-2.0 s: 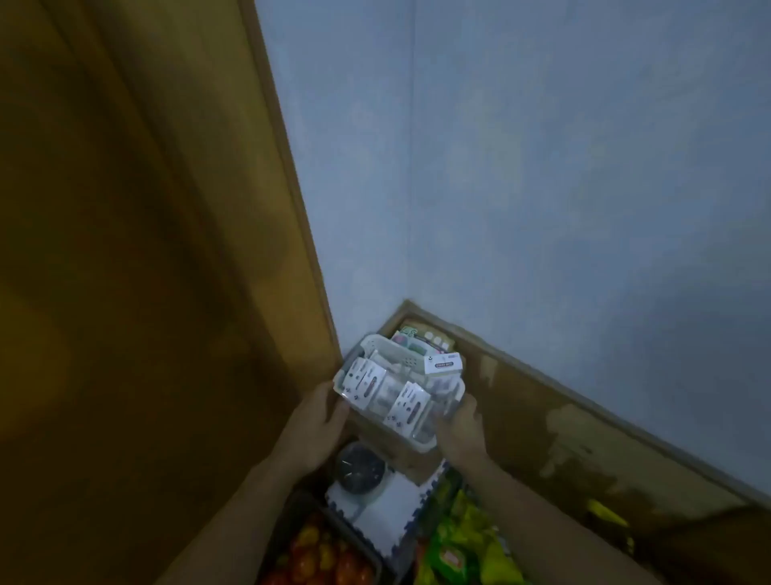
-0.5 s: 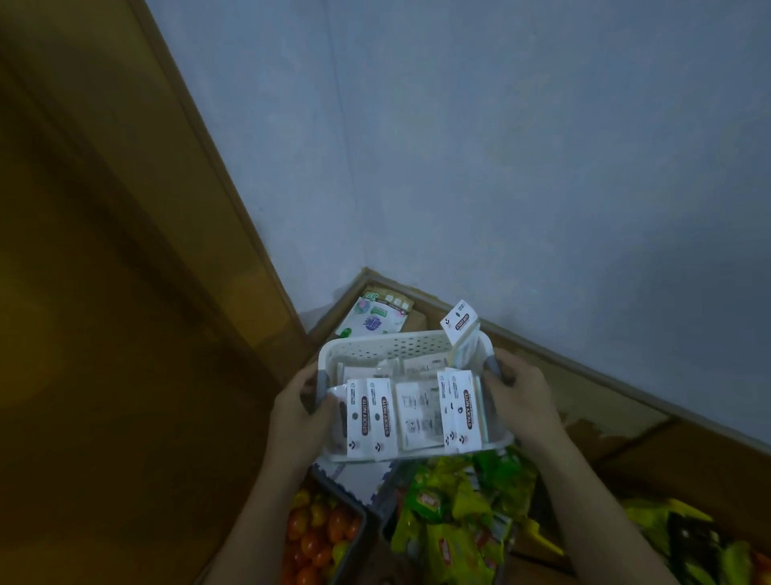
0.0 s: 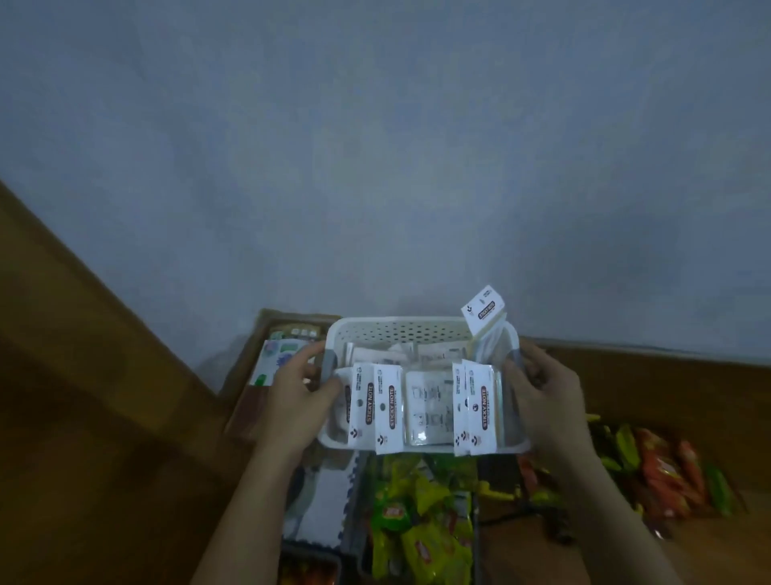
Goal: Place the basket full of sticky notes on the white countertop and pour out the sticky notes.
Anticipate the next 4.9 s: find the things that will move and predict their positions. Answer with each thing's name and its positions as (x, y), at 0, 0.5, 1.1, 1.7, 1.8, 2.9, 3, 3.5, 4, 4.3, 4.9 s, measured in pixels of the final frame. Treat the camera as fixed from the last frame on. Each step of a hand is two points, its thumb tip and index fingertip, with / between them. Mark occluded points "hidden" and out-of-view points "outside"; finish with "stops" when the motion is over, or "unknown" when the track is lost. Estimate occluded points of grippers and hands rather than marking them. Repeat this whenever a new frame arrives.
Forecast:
white perforated plastic basket: (422, 385) outside hidden hidden hidden hidden hidden hidden hidden hidden hidden
left hand: (339, 377)/(341, 341) (606, 504)/(641, 490) unknown
right hand: (507, 361)/(498, 346) outside unknown

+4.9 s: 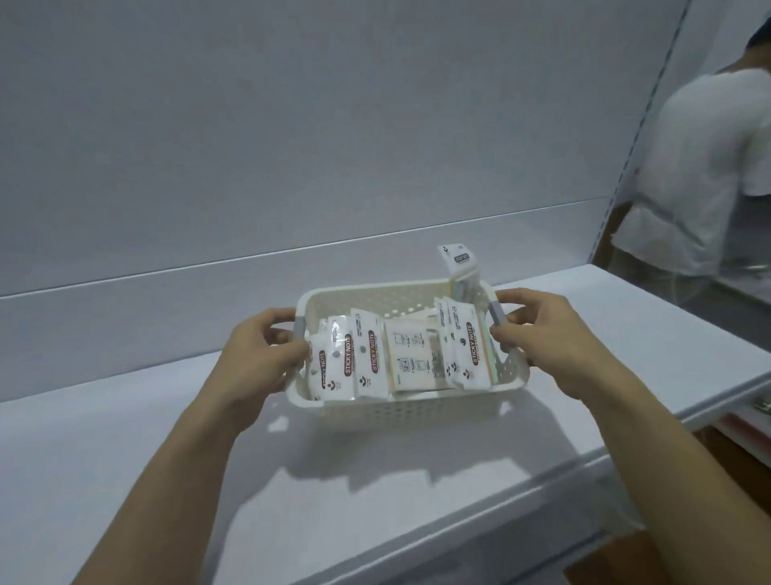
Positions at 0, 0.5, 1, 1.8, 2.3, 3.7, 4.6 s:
white perforated plastic basket: (406, 352) (361, 314) (354, 319) (346, 311) (343, 293) (103, 386) outside
left hand: (310, 354)/(315, 319) (277, 323)/(275, 291) (289, 327)/(277, 287) (248, 278)/(297, 311) (286, 310)/(291, 282) outside outside
right hand: (501, 332)/(485, 301) (430, 279)/(416, 256) (437, 288)/(434, 254) (437, 237)/(415, 274) (432, 264)/(416, 254) (176, 317)/(181, 308) outside

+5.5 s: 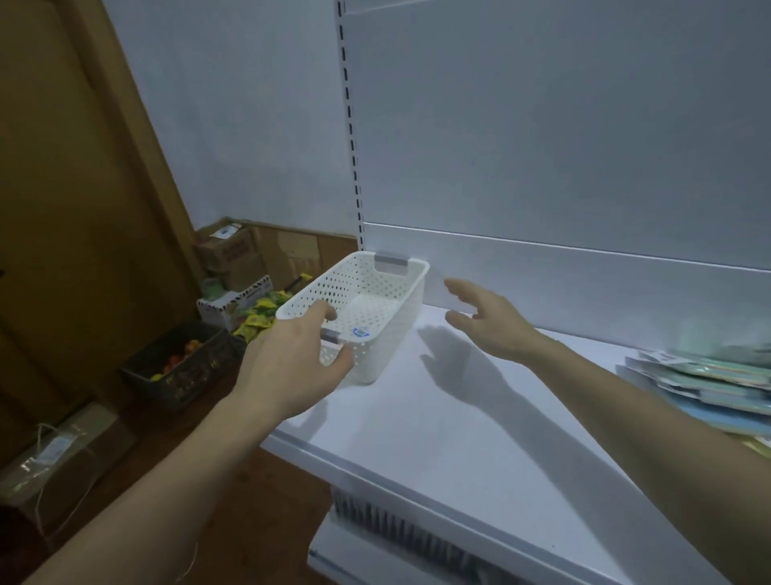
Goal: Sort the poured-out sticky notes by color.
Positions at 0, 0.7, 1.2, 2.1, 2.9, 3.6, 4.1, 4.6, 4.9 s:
green sticky note pack: hidden hidden outside outside outside (574, 364) (515, 326) (481, 323) (477, 326)
green sticky note pack: hidden hidden outside (721, 368) (631, 355) (485, 392) (477, 392) (468, 386) (485, 361)
left hand: (350, 343)/(337, 314) (695, 386)/(698, 351) (717, 403)/(716, 389) (679, 392)/(691, 363) (603, 306)/(604, 312) (479, 350)/(478, 340) (474, 368)/(469, 321) (446, 357)/(461, 343) (459, 343)/(461, 327)
right hand: (449, 313)/(447, 279) outside outside outside outside (603, 370)/(609, 346) (547, 338)/(531, 331) (494, 333)/(484, 332) (523, 361)/(516, 343)

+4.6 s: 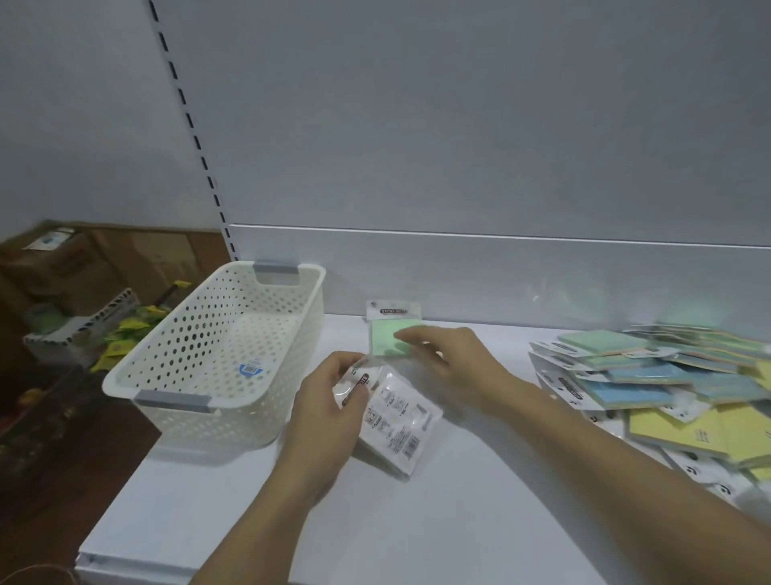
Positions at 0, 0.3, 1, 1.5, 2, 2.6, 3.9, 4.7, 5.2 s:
green sticky note pack: (392, 416) (406, 382) (443, 343) stops
green sticky note pack: (599, 343) (599, 343) (599, 343) (599, 343) (609, 353) (623, 369) (398, 349) (408, 340) (408, 340)
green sticky note pack: hidden hidden hidden (721, 330) (699, 332) (716, 338) (438, 322) (458, 318) (458, 318)
left hand: (361, 388)/(376, 369) (375, 371)/(373, 352) (430, 401)/(438, 372) (616, 357)/(608, 327) (626, 363)/(609, 341) (632, 369)/(619, 365) (382, 333)/(392, 348) (539, 341)/(538, 324) (603, 365)/(586, 350)
right hand: (411, 344)/(399, 342) (447, 375)/(438, 357) (489, 369)/(473, 342) (754, 326)/(724, 308) (731, 338)/(702, 330) (733, 357)/(740, 336) (452, 331)/(458, 325) (676, 341)/(655, 314) (716, 337)/(688, 331)

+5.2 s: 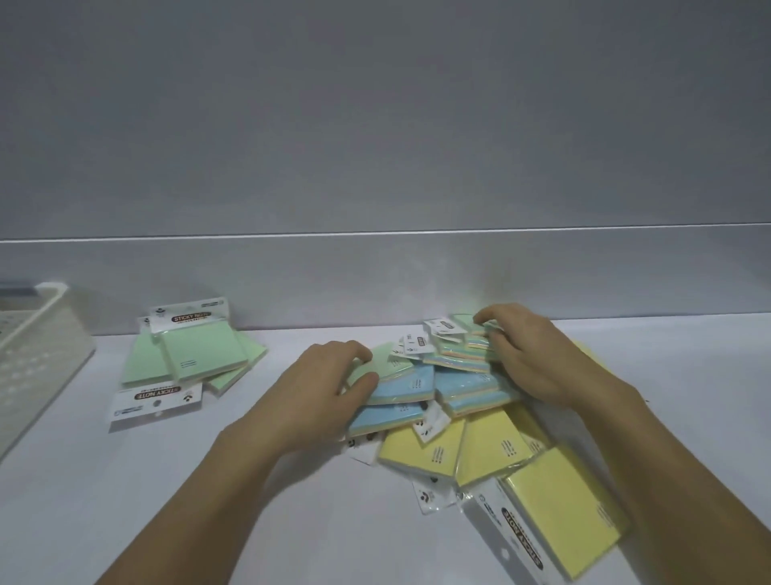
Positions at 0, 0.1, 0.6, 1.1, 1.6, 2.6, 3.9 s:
green sticky note pack: (381, 364) (374, 366) (363, 369) (349, 375) (293, 382) (150, 382) (150, 382)
green sticky note pack: (464, 324) (463, 325) (469, 337) (469, 361) (482, 363) (168, 335) (169, 342)
left hand: (373, 369)/(371, 352) (373, 375)/(368, 361) (376, 387)/(363, 359) (334, 374)/(347, 329) (272, 362)/(277, 343) (67, 330)/(89, 322) (447, 344)/(430, 324)
right hand: (491, 326)/(476, 320) (490, 327)/(477, 324) (496, 343)/(472, 339) (481, 362)/(462, 318) (508, 347)/(483, 326) (211, 334)/(221, 325) (500, 339)/(491, 330)

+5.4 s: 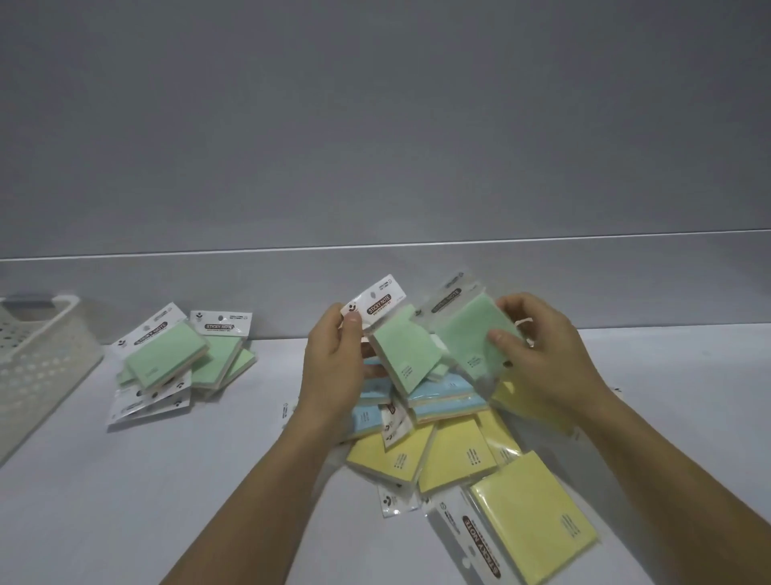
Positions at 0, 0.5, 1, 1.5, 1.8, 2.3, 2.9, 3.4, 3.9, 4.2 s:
green sticky note pack: (399, 340) (344, 326) (141, 339) (124, 353) (108, 364) stops
green sticky note pack: (470, 328) (451, 336) (298, 345) (165, 322) (155, 334) stops
green sticky note pack: hidden (405, 357) (405, 357) (405, 357) (405, 357) (405, 357) (413, 356) (412, 340) (209, 303) (178, 319)
left hand: (349, 313)/(369, 326) (301, 332)/(323, 322) (90, 356)/(106, 340) (108, 366)/(107, 365) (73, 367)/(63, 364) (241, 379)/(252, 360) (345, 396)/(352, 381) (332, 380)/(341, 369) (329, 412)/(341, 375) (326, 442)/(335, 383)
right hand: (491, 328)/(490, 318) (479, 327)/(477, 330) (330, 350)/(322, 347) (179, 327)/(199, 325) (204, 312)/(216, 332) (365, 355)/(364, 341) (434, 355)/(442, 338) (448, 339)/(450, 335) (246, 314)/(252, 301) (220, 307)/(216, 293)

